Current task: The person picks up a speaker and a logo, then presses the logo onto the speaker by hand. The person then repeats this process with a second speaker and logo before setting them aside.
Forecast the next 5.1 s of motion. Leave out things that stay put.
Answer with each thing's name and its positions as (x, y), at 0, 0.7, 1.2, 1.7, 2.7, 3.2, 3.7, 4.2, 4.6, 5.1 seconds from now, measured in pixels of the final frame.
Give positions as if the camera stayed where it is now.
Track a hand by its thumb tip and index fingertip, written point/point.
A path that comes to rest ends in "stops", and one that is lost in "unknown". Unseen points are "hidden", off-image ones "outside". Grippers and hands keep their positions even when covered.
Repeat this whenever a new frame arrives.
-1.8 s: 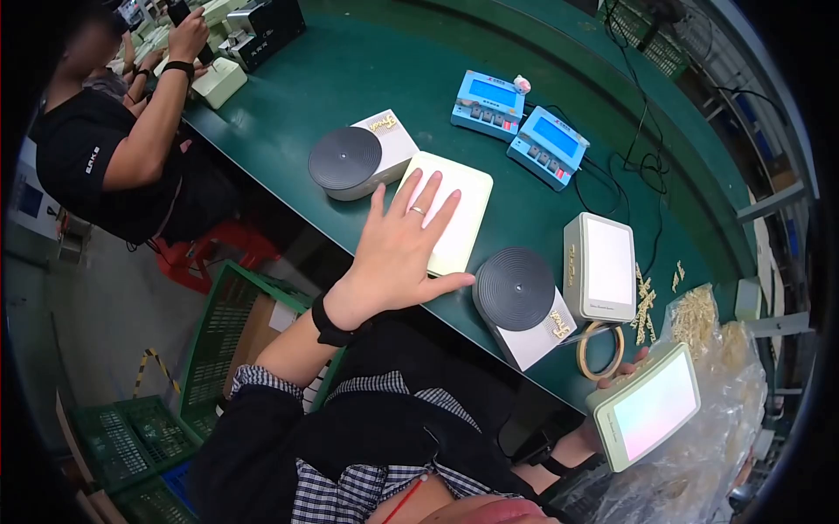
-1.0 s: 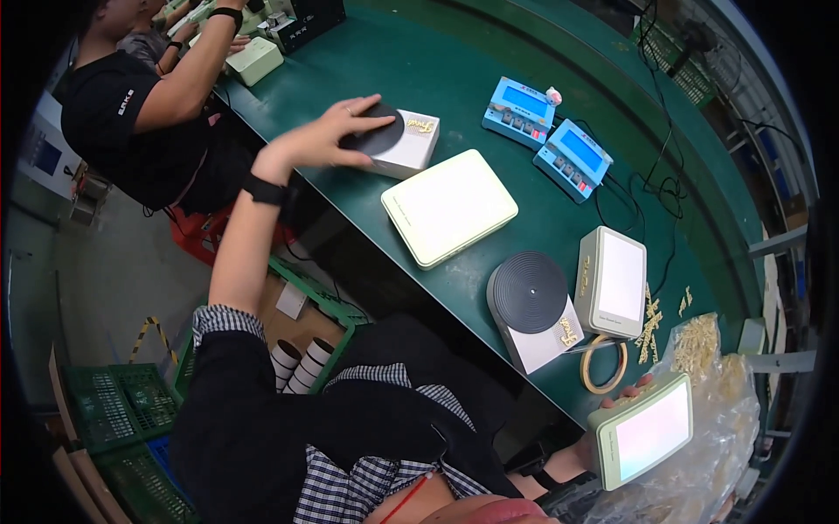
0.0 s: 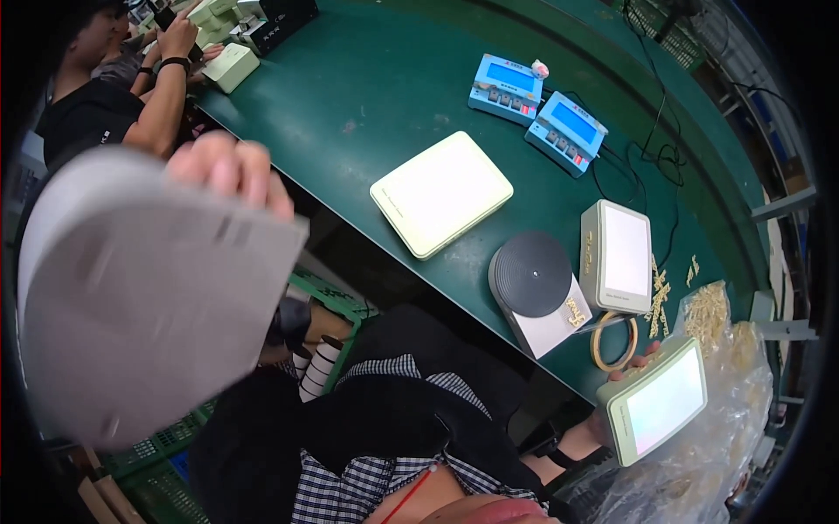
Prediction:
white speaker with black disc and gold logo: (157, 295) (356, 136) stops
green speaker with light panel: (654, 401) (656, 415) (656, 414) (666, 401) (712, 182) (728, 207) stops
green speaker with light panel: (440, 193) (453, 192) (457, 190) (455, 190) (455, 184) (452, 186) (445, 193) (609, 348) (653, 420) (632, 397)
cream speaker with light panel: (617, 257) (617, 257) (617, 257) (617, 257) (617, 257) (617, 257) (617, 257) (617, 257) (617, 257) (596, 228)
left hand: (139, 247)/(196, 143) (442, 243)/(446, 154) (430, 234)/(433, 149) (442, 234)/(429, 151) (426, 255)/(429, 163) (431, 250)/(435, 161) (429, 245)/(423, 151) (538, 410)/(595, 285) (635, 292)/(643, 205) (625, 271)/(627, 189)
right hand: (666, 406)/(669, 350) (671, 424)/(672, 363) (669, 427)/(670, 365) (673, 437)/(680, 364) (730, 176)/(722, 173) (776, 199)/(768, 198) (640, 469)/(680, 333) (567, 391)/(582, 311) (624, 455)/(655, 386) (607, 437)/(630, 377)

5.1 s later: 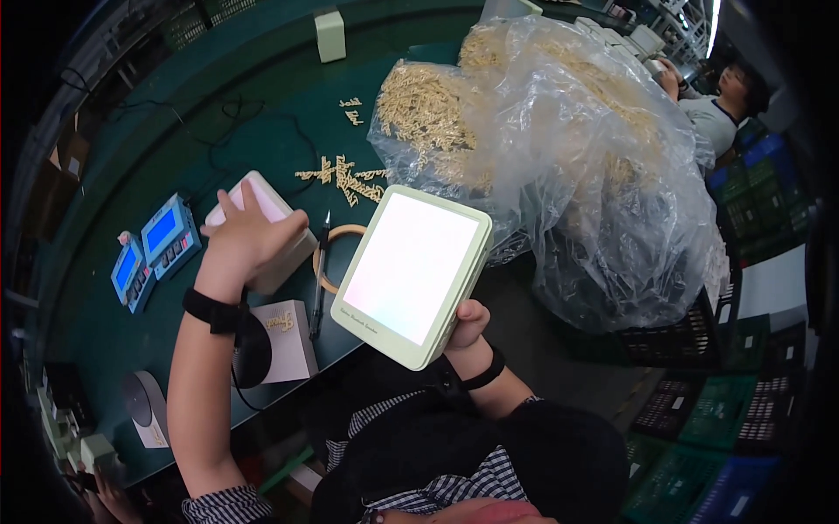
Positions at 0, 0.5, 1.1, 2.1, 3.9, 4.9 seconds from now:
white speaker with black disc and gold logo: (271, 343) (271, 343) (271, 343) (266, 344) (270, 346) (296, 365)
green speaker with light panel: (412, 275) (419, 278) (385, 284) (405, 267) (285, 73) (285, 73)
cream speaker with light panel: (262, 233) (226, 220) (179, 380) (180, 369) stops
left hand: (303, 220)/(238, 185) (213, 189)/(225, 191) (188, 405)/(143, 356) (289, 367)/(228, 338) (286, 381)/(231, 322) (271, 418)/(175, 389)
right hand: (461, 309)/(407, 254) (467, 303)/(420, 251) (487, 280)/(419, 246) (502, 266)/(449, 222) (289, 378)/(222, 239) (342, 414)/(271, 313)

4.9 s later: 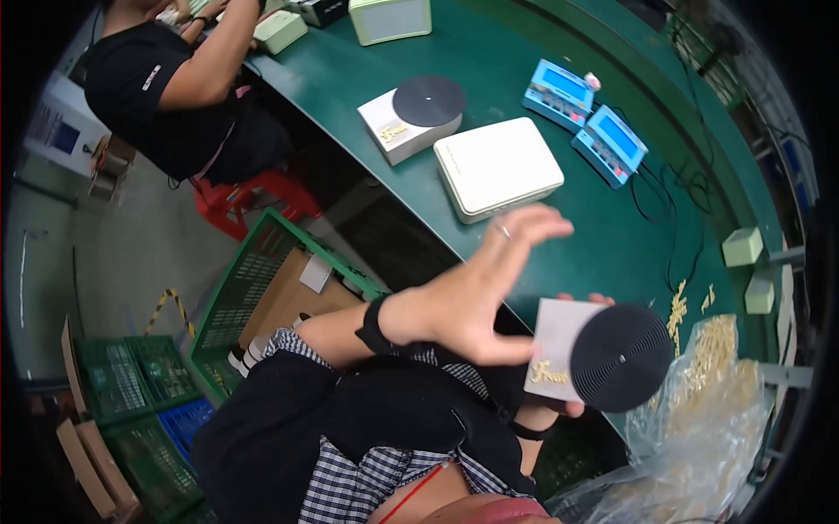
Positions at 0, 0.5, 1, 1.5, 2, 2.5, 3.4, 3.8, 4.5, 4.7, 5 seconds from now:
white speaker with black disc and gold logo: (412, 118) (412, 118) (420, 116) (514, 186) (512, 186) (512, 186) (501, 185) (507, 190) (492, 192) (505, 188) (506, 195)
white speaker with black disc and gold logo: (599, 355) (635, 389) (639, 387) (636, 397) (630, 384) (635, 390) (726, 311) (753, 264) (732, 211) (740, 220) (750, 206)
cream speaker with light panel: (498, 168) (559, 212) (596, 268) stops
left hand: (533, 330)/(557, 213) (532, 263)/(540, 188) (404, 143)/(392, 83) (486, 220)/(500, 143) (488, 226)/(504, 135) (483, 226)/(513, 137) (488, 227)/(492, 131) (483, 231)/(518, 155) (478, 234)/(515, 162) (488, 230)/(526, 163) (488, 226)/(508, 131)
right hand: (574, 413)/(611, 302) (620, 449)/(652, 341) (627, 436)/(645, 344) (617, 446)/(646, 354) (616, 433)/(635, 342) (619, 434)/(636, 350) (751, 320)/(738, 296) (768, 256)/(758, 253) (740, 207)/(747, 224) (747, 203)/(761, 212) (746, 275)/(765, 212)

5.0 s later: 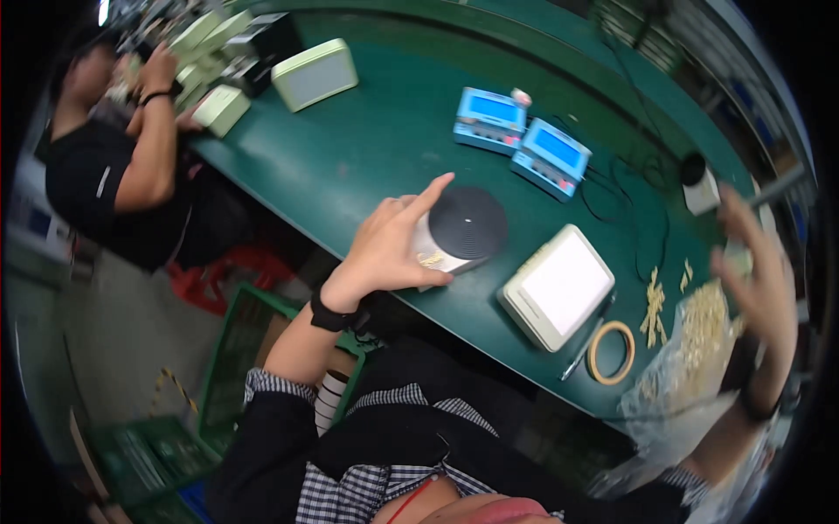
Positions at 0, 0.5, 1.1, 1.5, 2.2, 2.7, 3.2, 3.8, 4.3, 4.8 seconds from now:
white speaker with black disc and gold logo: (456, 236) (535, 283) (673, 255) (709, 188) (723, 213) stops
cream speaker with light panel: (556, 287) (556, 287) (556, 287) (559, 278) (470, 191) stops
white speaker with black disc and gold logo: hidden hidden hidden hidden hidden hidden hidden (314, 360) (419, 355) (557, 298)
white speaker with black disc and gold logo: hidden hidden hidden hidden hidden hidden hidden hidden (414, 400) (519, 331)
left hand: (442, 274)/(443, 176) (503, 343)/(480, 210) (587, 369)/(606, 240) (540, 340)/(570, 271) (292, 310)/(279, 291) (352, 374)/(339, 372) (353, 377)/(341, 375) (306, 367)/(306, 356) (320, 336)/(371, 295) (520, 281)/(521, 244)
right hand: (713, 261)/(724, 187) (466, 365)/(563, 299) (665, 302)/(704, 282) (709, 190)/(724, 176) (736, 256)/(737, 212) (695, 409)/(714, 348) (660, 464)/(682, 407) (592, 452)/(621, 383) (454, 413)/(500, 273) (517, 347)/(600, 284)

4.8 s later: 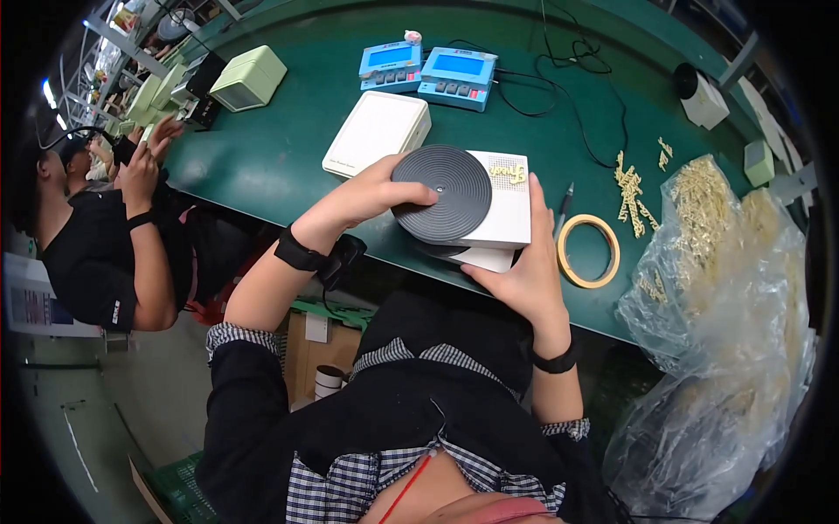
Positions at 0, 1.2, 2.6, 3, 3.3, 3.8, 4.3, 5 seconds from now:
cream speaker with light panel: (378, 134) (378, 134) (378, 134) (378, 134) (378, 134) (366, 167) (380, 183) (380, 183)
white speaker with black disc and gold logo: (461, 196) (475, 199) (504, 155) (557, 171) (543, 149) stops
white speaker with black disc and gold logo: (465, 252) (474, 252) (466, 224) (475, 227) (479, 213) (485, 193) stops
pen-shaped craft knife: (561, 216) (561, 216) (561, 216) (566, 218) (569, 219) (574, 221) (597, 237) (648, 274)
left hand: (430, 196)/(438, 167) (445, 235)/(504, 151) (481, 191)/(519, 121) (547, 193)/(573, 153) (448, 154)/(434, 93) (388, 196)/(366, 135) (278, 97)/(253, 76) (284, 46)/(246, 51)
right hand: (467, 269)/(531, 176) (457, 258)/(507, 182) (461, 266)/(537, 189) (482, 276)/(500, 211) (493, 255)/(511, 193) (525, 254)/(539, 200) (600, 268)/(590, 242) (615, 280)/(617, 258)

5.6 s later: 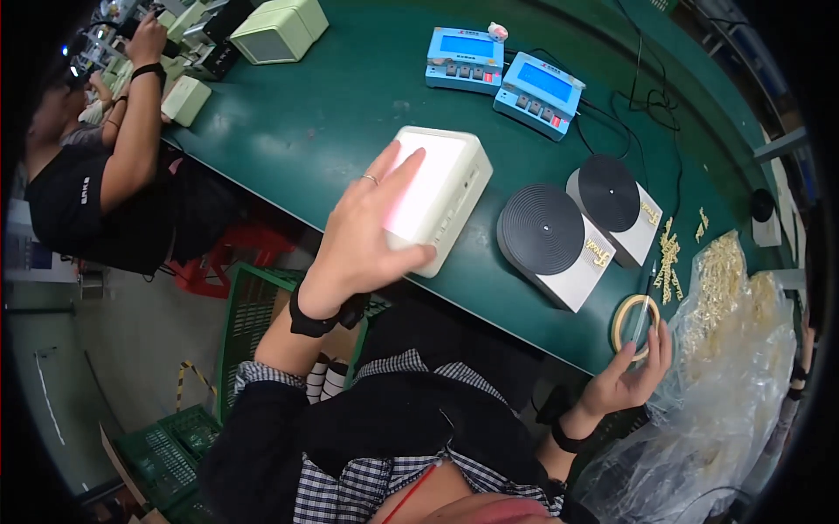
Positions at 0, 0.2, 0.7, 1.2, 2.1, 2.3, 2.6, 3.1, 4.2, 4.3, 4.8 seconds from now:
cream speaker with light panel: (430, 199) (465, 253) (506, 280) (512, 281) (615, 317) (622, 343) (647, 351) (662, 345) (684, 376) (685, 371) (725, 283)
green speaker with grille and panel: (294, 21) (294, 21) (294, 21) (294, 21) (294, 21) (294, 21) (294, 21) (282, 36) (460, 156) (464, 157) (440, 143)
green speaker with grille and panel: (271, 37) (271, 37) (271, 37) (271, 37) (271, 37) (271, 37) (271, 37) (262, 56) (468, 221) (471, 222) (449, 208)
left hand: (431, 260)/(417, 161) (423, 312)/(440, 187) (472, 363)/(485, 219) (483, 369)/(490, 223) outside outside/(273, 0) outside/(276, 5) (273, 21)/(268, 30) (418, 246)/(489, 178) (419, 243)/(486, 174) (425, 238)/(480, 168)
right hand: (626, 341)/(651, 321) (510, 330)/(568, 242) (488, 341)/(510, 235) (511, 337)/(507, 243) (634, 379)/(614, 310) (647, 374)/(616, 315) (672, 383)/(646, 314) (680, 367)/(661, 307) (690, 433)/(703, 380) (694, 427)/(706, 375) (759, 309)/(746, 272)

